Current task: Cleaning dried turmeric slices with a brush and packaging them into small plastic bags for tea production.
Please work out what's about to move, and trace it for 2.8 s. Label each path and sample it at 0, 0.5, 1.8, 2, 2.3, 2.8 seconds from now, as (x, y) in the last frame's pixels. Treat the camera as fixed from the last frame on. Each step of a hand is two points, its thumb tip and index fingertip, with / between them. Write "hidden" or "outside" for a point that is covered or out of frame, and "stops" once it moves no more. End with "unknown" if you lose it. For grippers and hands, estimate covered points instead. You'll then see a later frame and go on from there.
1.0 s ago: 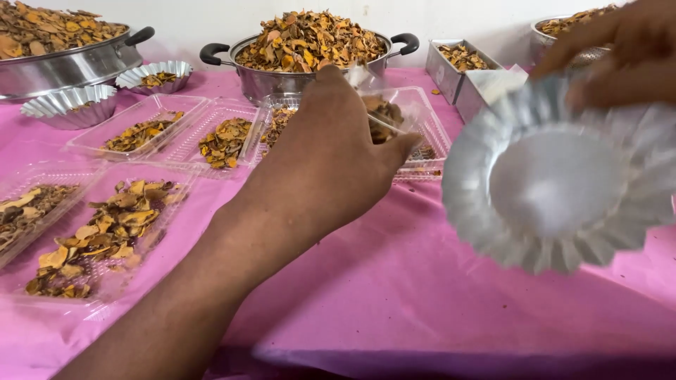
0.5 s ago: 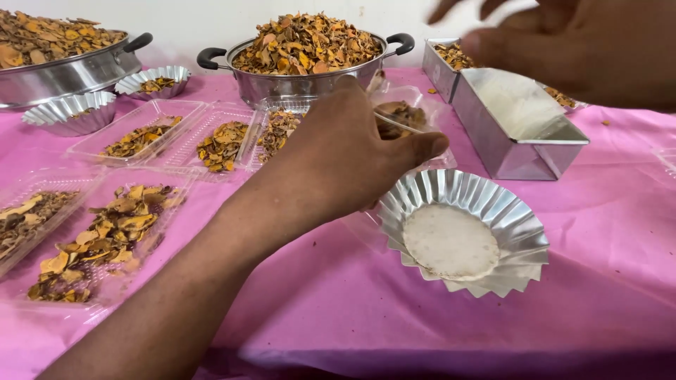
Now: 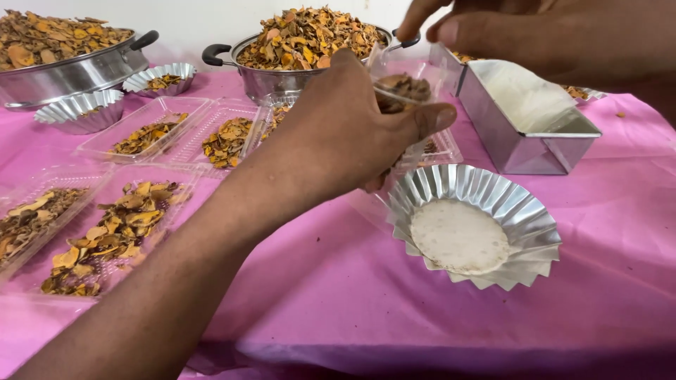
small plastic bag of turmeric slices: (404, 108) (389, 99) (378, 123) (373, 121) (364, 154) (388, 97)
left hand: (457, 113)/(395, 130) (366, 11)/(373, 33) (356, 48)/(319, 84) (375, 59)/(351, 93) (392, 76)/(349, 119) (397, 159)/(401, 135)
right hand: (439, 33)/(409, 40) (434, 28)/(399, 23) (424, 46)/(408, 47) (415, 74)/(428, 46) (398, 102)/(409, 95) (456, 16)/(466, 21)

